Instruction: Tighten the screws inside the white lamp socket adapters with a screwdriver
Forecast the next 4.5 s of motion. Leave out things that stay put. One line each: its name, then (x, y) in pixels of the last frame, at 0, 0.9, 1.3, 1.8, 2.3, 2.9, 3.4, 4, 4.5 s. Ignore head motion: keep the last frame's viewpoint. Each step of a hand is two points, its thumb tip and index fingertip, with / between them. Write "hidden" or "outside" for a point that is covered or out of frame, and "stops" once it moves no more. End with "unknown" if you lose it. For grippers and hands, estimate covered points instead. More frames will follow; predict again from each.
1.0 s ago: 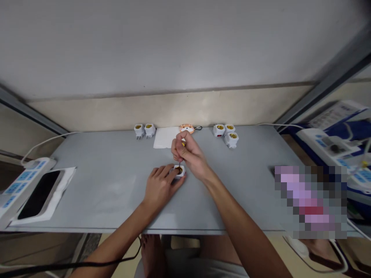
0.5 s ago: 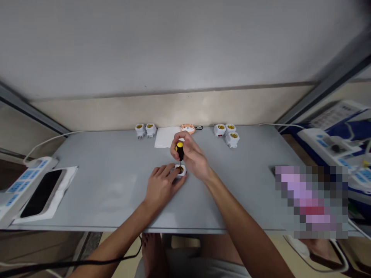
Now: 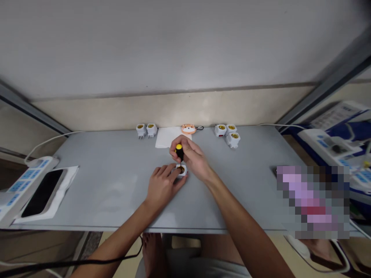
right hand: (181, 138)/(175, 149) (181, 138)/(173, 150) (185, 136)/(178, 150) (191, 134)/(182, 145) (191, 136)/(181, 145) (188, 140)/(186, 143) (184, 142)/(183, 143) (184, 142)/(183, 146) (190, 140)/(184, 147)

